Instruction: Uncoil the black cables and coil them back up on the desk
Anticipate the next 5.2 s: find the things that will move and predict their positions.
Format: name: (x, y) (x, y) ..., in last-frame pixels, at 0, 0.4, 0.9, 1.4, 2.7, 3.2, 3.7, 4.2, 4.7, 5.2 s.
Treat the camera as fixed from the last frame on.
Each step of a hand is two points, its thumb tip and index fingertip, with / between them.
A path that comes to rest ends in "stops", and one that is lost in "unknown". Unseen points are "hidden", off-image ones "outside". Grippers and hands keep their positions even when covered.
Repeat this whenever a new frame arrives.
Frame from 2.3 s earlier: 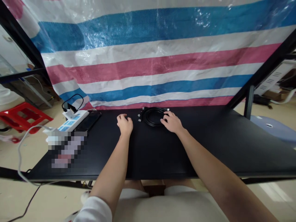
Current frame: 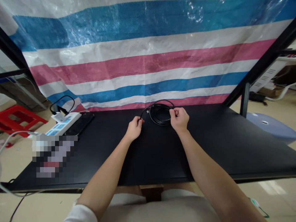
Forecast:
black cable: (158, 109) (147, 109) (138, 108) (140, 117) (149, 110) (153, 111) (150, 110) (153, 118) (148, 119) (149, 121)
left hand: (141, 120)/(143, 122) (118, 109)/(120, 117) (106, 113)/(110, 118) (96, 116)/(101, 119) (121, 111)/(121, 116) (127, 109)/(126, 119) (128, 108)/(129, 123) (139, 118)/(138, 126) (135, 115)/(134, 118) (141, 115)/(140, 119)
right hand: (172, 109)/(170, 112) (179, 111)/(177, 112) (173, 114)/(174, 113) (189, 105)/(187, 110) (169, 107)/(174, 115) (162, 109)/(167, 116) (154, 119)/(163, 120) (160, 113)/(166, 121) (156, 112)/(160, 126) (154, 113)/(160, 124)

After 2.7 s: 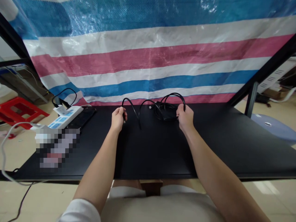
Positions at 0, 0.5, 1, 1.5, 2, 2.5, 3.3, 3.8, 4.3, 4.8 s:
black cable: (153, 106) (157, 107) (154, 105) (157, 114) (151, 115) (152, 117) (151, 116) (144, 120) (139, 122) (138, 117)
left hand: (124, 105)/(124, 111) (131, 104)/(129, 114) (131, 103)/(131, 118) (142, 113)/(141, 121) (139, 110)/(137, 113) (145, 110)/(143, 115) (140, 109)/(140, 118) (135, 108)/(133, 117) (135, 118)/(136, 114) (140, 124)/(140, 121)
right hand: (174, 103)/(178, 112) (167, 105)/(171, 113) (158, 115)/(167, 116) (164, 109)/(170, 117) (160, 108)/(163, 122) (159, 109)/(163, 120) (157, 111)/(162, 119) (148, 121)/(149, 112) (140, 133)/(142, 125) (145, 126)/(143, 123)

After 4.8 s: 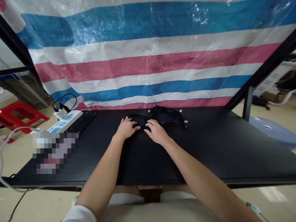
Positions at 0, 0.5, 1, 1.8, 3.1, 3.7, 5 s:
black cable: (137, 121) (135, 117) (133, 115) stops
black cable: (167, 115) (167, 115) (165, 115) (164, 110) (149, 110) (146, 109) (159, 112)
left hand: (139, 128)/(138, 125) (138, 127)/(140, 128) (134, 124)/(131, 116) (142, 122)/(135, 113) unknown
right hand: (144, 130)/(142, 127) (146, 125)/(144, 122) (170, 114)/(169, 113) (176, 109)/(176, 111) (176, 117)/(177, 114) (177, 112)/(177, 113) unknown

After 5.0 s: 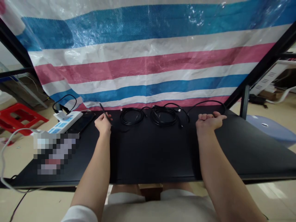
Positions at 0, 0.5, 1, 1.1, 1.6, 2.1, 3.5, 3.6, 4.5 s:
black cable: (158, 112) (155, 109) (155, 107) (156, 107) (159, 107) (153, 110) (145, 122) (144, 122) (132, 115)
left hand: (106, 113)/(106, 114) (107, 117)/(105, 117) (114, 113)/(115, 114) (117, 112)/(118, 115) (123, 109)/(123, 116) (133, 110)/(129, 122) (142, 121)/(133, 129) (141, 118)/(132, 126) (127, 116)/(122, 111)

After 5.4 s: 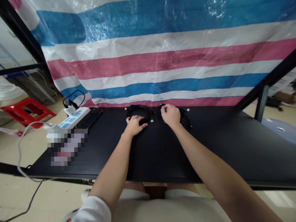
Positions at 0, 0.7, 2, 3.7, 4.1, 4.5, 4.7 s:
black cable: (175, 116) (176, 114) (173, 113) (178, 111) (174, 112) (174, 109) (167, 107)
left hand: (143, 123)/(145, 119) (143, 120)/(144, 120) (152, 122)/(150, 114) (149, 117)/(145, 109) (155, 121)/(155, 116) (146, 113)/(146, 115) (133, 106)/(134, 112)
right hand: (162, 107)/(161, 110) (182, 116)/(184, 115) (186, 108)/(184, 108) (195, 104)/(190, 103) (181, 107)/(176, 107) (200, 105)/(191, 106) (199, 110)/(196, 106)

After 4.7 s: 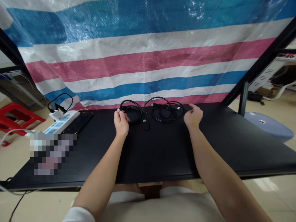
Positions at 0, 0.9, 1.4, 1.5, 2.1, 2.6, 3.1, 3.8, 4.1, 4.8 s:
black cable: (153, 108) (150, 105) (146, 109) (145, 109) (153, 108) (155, 110) (153, 109) (149, 124) (147, 125) (145, 120)
left hand: (122, 107)/(123, 114) (91, 109)/(98, 117) (105, 105)/(109, 115) (110, 104)/(112, 115) (120, 106)/(121, 114) (125, 111)/(126, 119) (129, 112)/(128, 122) (145, 120)/(142, 118) (143, 120)/(138, 123) (141, 116)/(136, 113)
right hand: (188, 109)/(185, 105) (212, 102)/(201, 112) (175, 106)/(177, 110) (168, 109)/(171, 111) (160, 115)/(173, 109) (173, 101)/(172, 110) (151, 118)/(164, 117) (154, 125)/(165, 126) (151, 128)/(157, 126) (151, 117)/(155, 117)

